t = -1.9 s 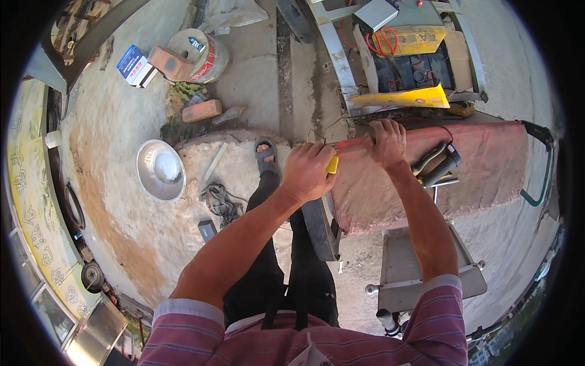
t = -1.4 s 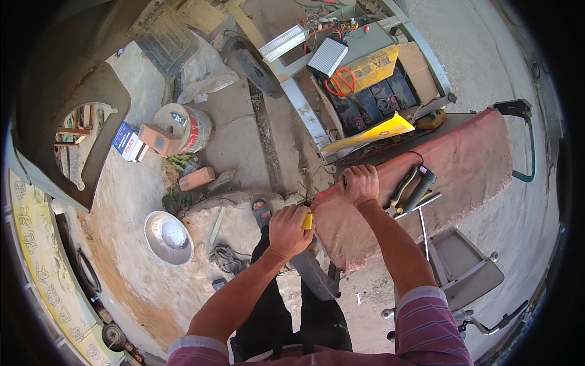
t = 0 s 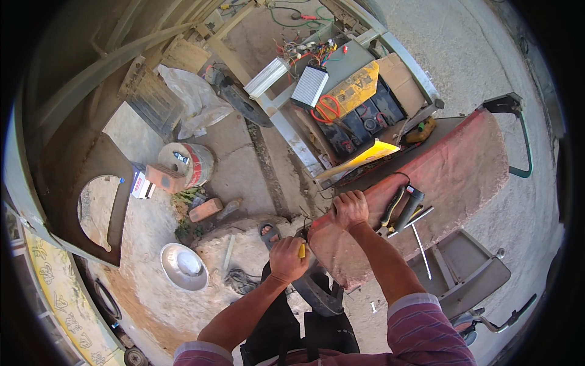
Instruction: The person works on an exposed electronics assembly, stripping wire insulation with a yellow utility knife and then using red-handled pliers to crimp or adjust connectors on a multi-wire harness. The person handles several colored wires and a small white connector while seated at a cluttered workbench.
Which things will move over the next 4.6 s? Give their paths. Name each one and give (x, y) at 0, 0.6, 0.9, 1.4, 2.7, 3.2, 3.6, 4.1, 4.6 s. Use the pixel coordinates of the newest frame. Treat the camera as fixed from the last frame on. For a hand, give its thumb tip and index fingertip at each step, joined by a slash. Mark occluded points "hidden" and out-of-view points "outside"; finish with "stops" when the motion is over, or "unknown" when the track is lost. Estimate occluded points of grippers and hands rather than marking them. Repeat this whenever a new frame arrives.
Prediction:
yellow utility knife: (302, 251) (302, 253) (302, 254) (302, 255) (300, 257) (281, 57) (274, 67) (280, 78) (292, 69)
left hand: (306, 248)/(302, 243) (305, 248)/(303, 245) (306, 251)/(304, 247) (308, 252)/(305, 249) (303, 260)/(303, 258) (291, 63)/(291, 66) (279, 71)/(281, 71) (288, 83)/(289, 85) (301, 70)/(301, 72)
right hand: (334, 206)/(339, 206) (334, 208)/(338, 207) (334, 210)/(338, 208) (334, 212)/(339, 209) (331, 216)/(336, 214) (327, 218)/(333, 213) (328, 217)/(333, 213) (331, 219)/(335, 217) (325, 222)/(328, 219)

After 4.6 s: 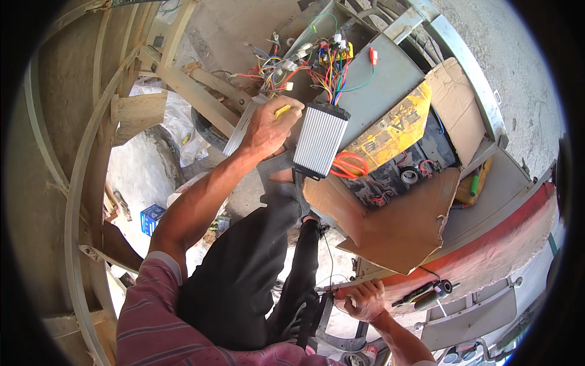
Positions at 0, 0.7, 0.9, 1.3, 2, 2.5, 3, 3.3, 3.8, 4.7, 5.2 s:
yellow utility knife: (282, 111) (241, 62) (254, 63) (300, 72) (267, 58) (255, 56) (256, 56) (257, 55) (265, 55) (266, 57) (269, 64)
silver ribbed controller box with black ends: (320, 140) (320, 140) (320, 140) (317, 142) (315, 143) (318, 144) (317, 145) (311, 148) (331, 146) (336, 150) (327, 147)
multicolored wire harness with yellow terminal block: (335, 64) (335, 64) (332, 64) (336, 66) (335, 67) (334, 67) (335, 67) (332, 69) (347, 70) (348, 70) (342, 71)
left hand: (298, 112)/(300, 110) (259, 57)/(260, 52) (272, 61)/(273, 55) (303, 71)/(300, 64) (280, 57)/(279, 58) (272, 55)/(272, 55) (274, 54)/(274, 55) (275, 53)/(275, 54) (282, 53)/(282, 54) (284, 54)/(284, 48) (289, 68)/(292, 58)
right hand: (349, 298)/(352, 297) (335, 135)/(339, 116) (334, 114)/(334, 88) (341, 124)/(342, 100) (344, 141)/(344, 130) (336, 157)/(339, 138) (328, 110)/(349, 107) (324, 106)/(335, 112) (356, 101)/(346, 96) (368, 96)/(350, 98) (346, 98)/(336, 96)

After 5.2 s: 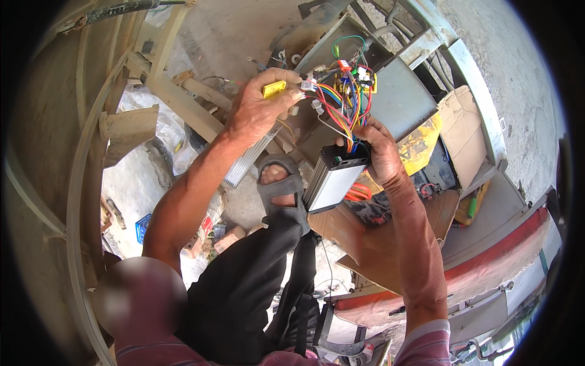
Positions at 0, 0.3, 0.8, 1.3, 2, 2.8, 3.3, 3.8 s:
yellow utility knife: (274, 89) (241, 99) (307, 90) (304, 88) (286, 109) (271, 126) (273, 125) (284, 111)
silver ribbed controller box with black ends: (335, 179) (318, 178) stops
multicolored wire harness with yellow terminal block: (351, 94) (339, 95) stops
white connector with short wire ends: hidden hidden hidden hidden hidden (370, 118) (385, 135) (387, 147)
left hand: (297, 96)/(300, 82) (266, 103)/(271, 91) (326, 102)/(317, 94) (314, 96)/(311, 87) (305, 118)/(300, 108) (293, 129)/(289, 114) (294, 129)/(290, 112) (304, 116)/(304, 109)
right hand: (356, 128)/(345, 123) (329, 129)/(330, 129) (320, 129)/(330, 126) (324, 127)/(335, 126) (348, 99)/(343, 107) (365, 138)/(357, 137) (364, 143)/(362, 137) (365, 150)/(364, 144)

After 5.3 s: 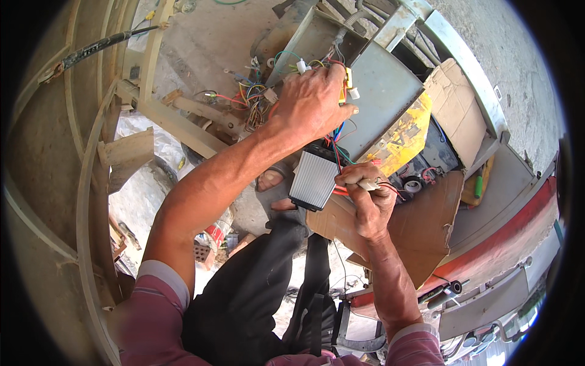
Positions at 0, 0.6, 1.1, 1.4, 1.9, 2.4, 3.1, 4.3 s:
yellow utility knife: (343, 93) (316, 91) (314, 91) (314, 92) (315, 89) (314, 84) (310, 82) (323, 85)
multicolored wire harness with yellow terminal block: (338, 91) (325, 90) (325, 90) (326, 90) (327, 92) (334, 94) (324, 98) (325, 114)
white connector with short wire ends: (368, 184) (380, 123) (373, 112) (365, 100) (366, 86) (374, 86) (351, 94) (380, 123)
left hand: (351, 106)/(339, 81) (328, 96)/(317, 81) (326, 96)/(317, 82) (326, 97)/(318, 82) (329, 94)/(319, 79) (333, 88)/(325, 78) (334, 67)/(330, 68) (341, 67)/(342, 71)
right hand: (352, 185)/(344, 183) (361, 124)/(354, 120) (354, 111)/(351, 113) (345, 104)/(353, 104) (352, 85)/(360, 91) (351, 81)/(353, 86) (337, 87)/(345, 89) (382, 182)/(393, 172)

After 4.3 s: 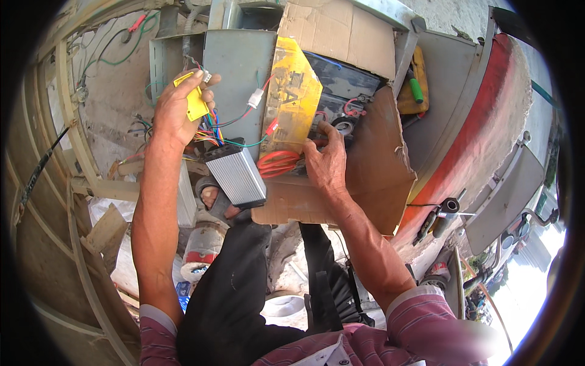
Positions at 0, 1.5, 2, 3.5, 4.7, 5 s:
yellow utility knife: (192, 97) (199, 95) (201, 94) (193, 83) stops
left hand: (197, 72)/(201, 74) (207, 72)/(208, 71) (207, 69)/(203, 63) (205, 63)/(209, 60) stops
right hand: (307, 143)/(316, 127) (313, 120)/(322, 114) (317, 124)/(321, 123) (238, 51)/(236, 46) (234, 64)/(233, 60) (234, 66)/(233, 59)

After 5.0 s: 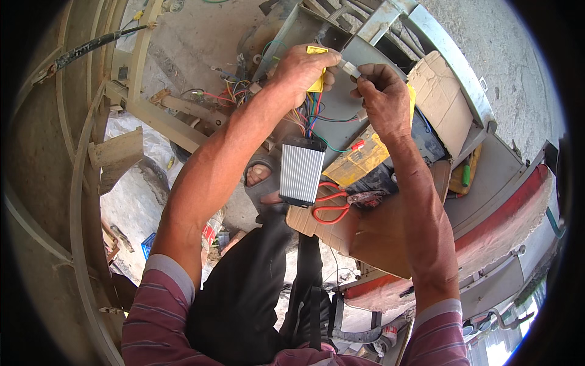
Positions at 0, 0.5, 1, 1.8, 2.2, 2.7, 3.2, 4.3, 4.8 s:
yellow utility knife: (316, 69) (315, 71) (313, 72) (306, 74) (306, 80) (307, 77) (309, 78) (297, 74) (302, 109)
multicolored wire harness with yellow terminal block: (310, 107) (310, 108) (309, 109) (308, 110) (307, 111) (309, 110) (309, 110) (308, 104) (305, 83)
small white plug with red lead: (351, 70) (348, 69) (341, 70) (346, 73) (339, 78) (339, 76) (335, 74) (335, 79) (333, 82)
left hand: (339, 56)/(336, 60) (336, 60)/(342, 60) (333, 62)/(339, 62) (329, 61)/(331, 63) (334, 66)/(329, 71) (333, 62)/(328, 66) (335, 63)/(329, 69) (322, 66)/(320, 69) (327, 118)/(323, 120)
right hand: (361, 80)/(359, 73) (355, 78)/(353, 77) (346, 73)/(343, 85) (350, 77)/(342, 84) (342, 82)/(337, 90) (342, 82)/(337, 89) (338, 81)/(332, 91) (339, 99)/(330, 104) (341, 111)/(335, 113)

